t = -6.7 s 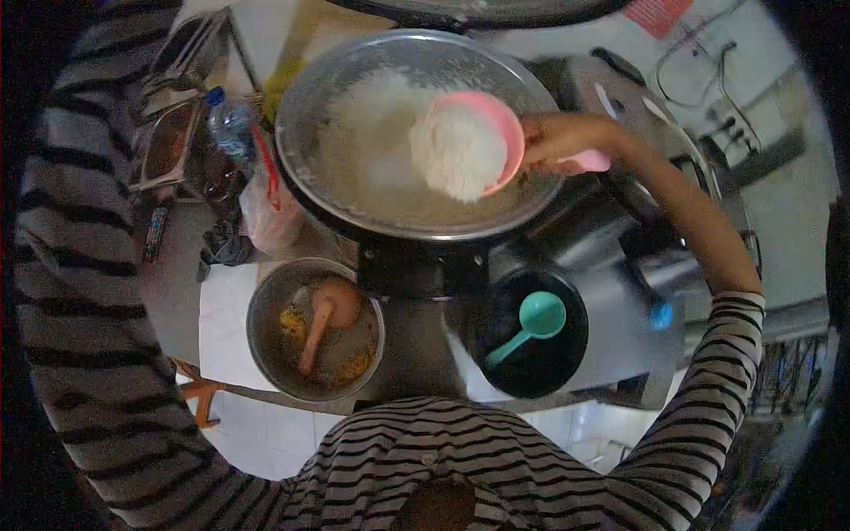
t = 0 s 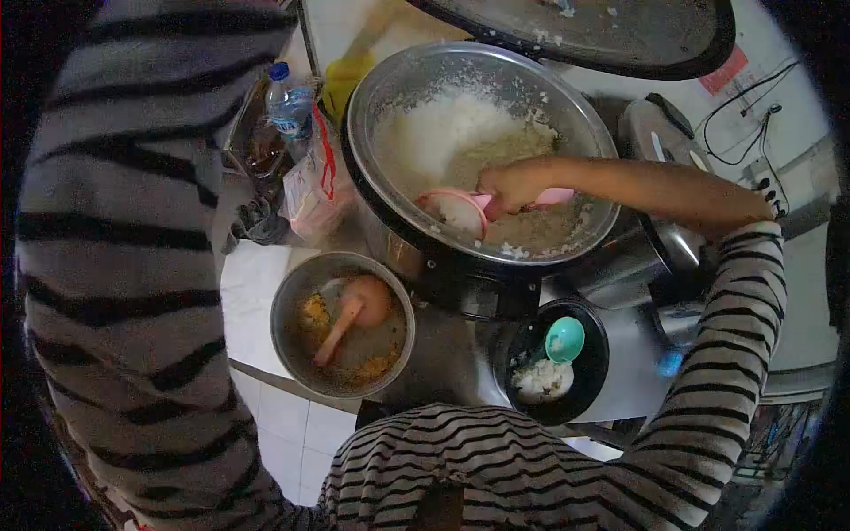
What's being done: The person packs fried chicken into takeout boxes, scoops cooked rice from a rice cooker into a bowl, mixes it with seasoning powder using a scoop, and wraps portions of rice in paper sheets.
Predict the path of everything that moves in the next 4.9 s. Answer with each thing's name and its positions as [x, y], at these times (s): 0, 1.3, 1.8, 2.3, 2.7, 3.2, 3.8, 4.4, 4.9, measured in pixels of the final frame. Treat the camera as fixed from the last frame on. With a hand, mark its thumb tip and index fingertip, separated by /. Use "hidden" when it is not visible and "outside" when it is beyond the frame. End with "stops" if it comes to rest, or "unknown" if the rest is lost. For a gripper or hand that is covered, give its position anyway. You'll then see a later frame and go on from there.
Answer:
pink rice scoop: hidden [743, 355] [682, 293] [575, 215] [479, 163] [479, 163] [479, 163] hidden hidden
teal plastic scoop: [564, 341] [564, 341] [564, 341] [553, 318] [591, 331] [577, 355] [152, 447] [85, 430] hidden
rice cooker lid: hidden [521, 198] [472, 218] [472, 218] [472, 218] [472, 218] [472, 218] hidden hidden

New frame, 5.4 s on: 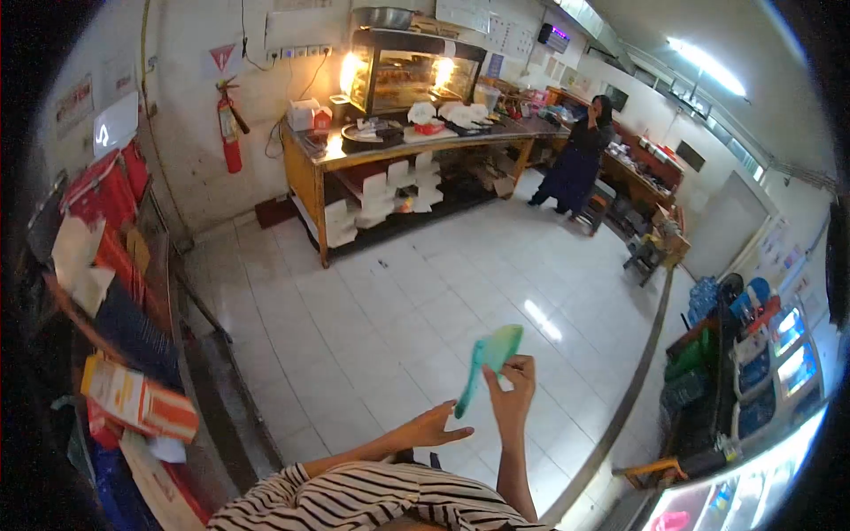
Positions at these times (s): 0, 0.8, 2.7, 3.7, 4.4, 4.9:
teal plastic scoop: [493, 353] [501, 153] [467, 119] [386, 242] [286, 524] hidden
square container of green seasoning powder: hidden hidden hidden [445, 255] [374, 530] hidden
left hand: [470, 426]/[453, 401] [480, 165]/[477, 173] [452, 60]/[446, 46] [508, 167]/[499, 168] [507, 412]/[465, 404] unknown
right hand: [488, 371]/[497, 368] [483, 152]/[478, 157] [466, 118]/[465, 121] [429, 232]/[419, 248] [345, 514]/[328, 506] unknown

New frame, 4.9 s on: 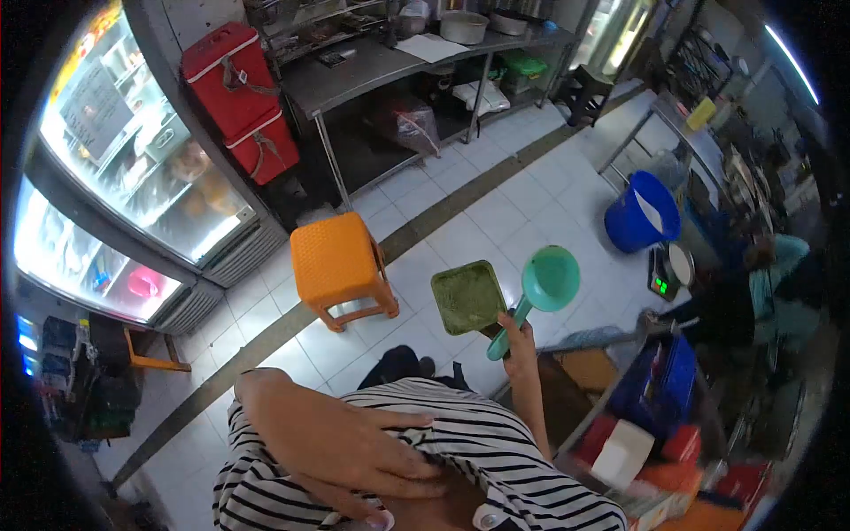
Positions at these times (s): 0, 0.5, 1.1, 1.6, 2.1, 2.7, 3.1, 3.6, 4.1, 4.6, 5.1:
teal plastic scoop: [547, 283] [521, 109] [509, 18] [544, 10] [551, 23] [544, 23] stops
square container of green seasoning powder: [467, 297] [471, 121] [488, 27] [525, 10] [545, 7] [542, 10] stops
left hand: [376, 522]/[439, 489] [478, 80]/[503, 96] [493, 24]/[474, 12] [531, 21]/[513, 7] [548, 17]/[537, 2] [543, 19]/[537, 4] [543, 18]/[538, 4] [542, 18]/[541, 4] [541, 18]/[541, 4] [541, 17]/[540, 3] [542, 21]/[531, 7]
right hand: [502, 316]/[506, 314] [498, 128]/[497, 136] [504, 29]/[501, 35] [540, 15]/[534, 21] [557, 28]/[556, 31] [552, 28]/[549, 30] stops

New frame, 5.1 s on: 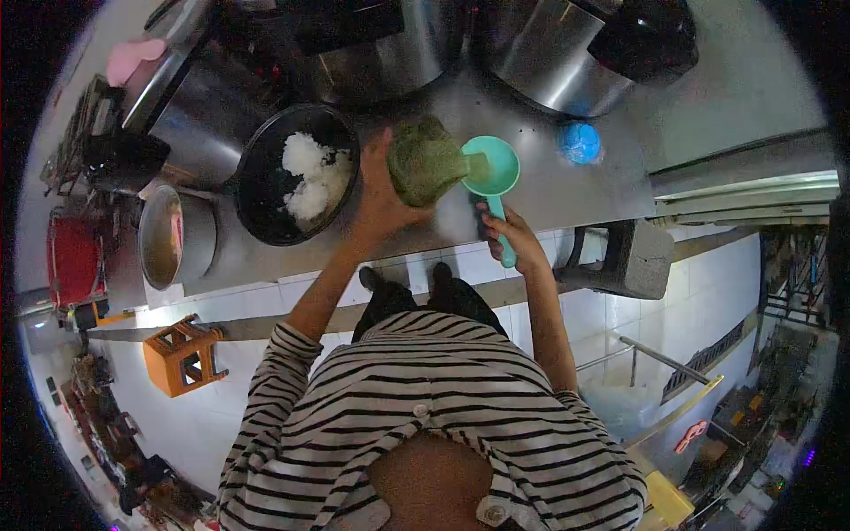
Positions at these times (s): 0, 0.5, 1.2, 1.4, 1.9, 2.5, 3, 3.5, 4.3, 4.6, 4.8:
teal plastic scoop: [489, 170] [394, 132] [293, 116] [302, 123] [267, 150] [264, 186] [278, 141] [273, 195] [255, 190] [278, 184] [290, 194]
square container of green seasoning powder: [425, 161] [412, 183] [344, 191] stops
black mixing bowl: [297, 174] [297, 174] [297, 174] [289, 179] [273, 185] [271, 174] [269, 174] [264, 177] stops
left hand: [427, 201]/[385, 135] [436, 209]/[386, 166] [249, 252]/[246, 239] [253, 228]/[245, 214] [248, 218]/[252, 205] [247, 200]/[234, 187] [239, 194]/[237, 187] [223, 185]/[233, 181] [226, 193]/[230, 188] stops
right hand: [486, 218]/[481, 208] [427, 173]/[428, 174] [326, 140]/[331, 131] [325, 155]/[332, 141] [305, 182]/[271, 143] [288, 177]/[272, 155] [297, 147]/[293, 131] [292, 201]/[286, 177] [271, 183]/[252, 166] [296, 178]/[289, 162] [311, 176]/[293, 156]

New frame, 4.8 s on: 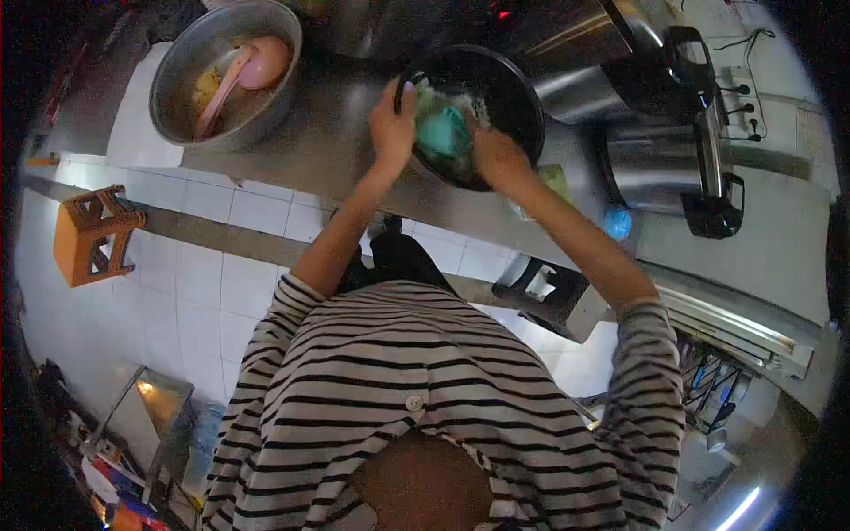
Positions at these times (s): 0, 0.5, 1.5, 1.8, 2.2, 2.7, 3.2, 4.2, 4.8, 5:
teal plastic scoop: [442, 131] [470, 115] [452, 134] [433, 122] [479, 151] [481, 131] [539, 136] [532, 97] [510, 94] [510, 98]
black mixing bowl: [471, 117] [466, 123] [472, 130] [472, 128] [473, 128] [472, 127] [459, 127] [427, 110] [449, 117] [449, 117]
left hand: [411, 86]/[397, 76] [406, 78]/[400, 75] [413, 85]/[405, 82] [412, 86]/[407, 84] [414, 82]/[407, 87] [409, 92]/[403, 87] [441, 100]/[446, 96] [378, 92]/[377, 86] [399, 104]/[396, 100] [313, 171]/[309, 163]
right hand: [487, 137]/[478, 104] [506, 118]/[480, 82] [498, 150]/[482, 105] [480, 144]/[464, 99] [500, 161]/[489, 118] [514, 154]/[503, 114] [555, 188]/[563, 156] [526, 141]/[550, 133] [514, 147]/[539, 135] [516, 148]/[541, 135]

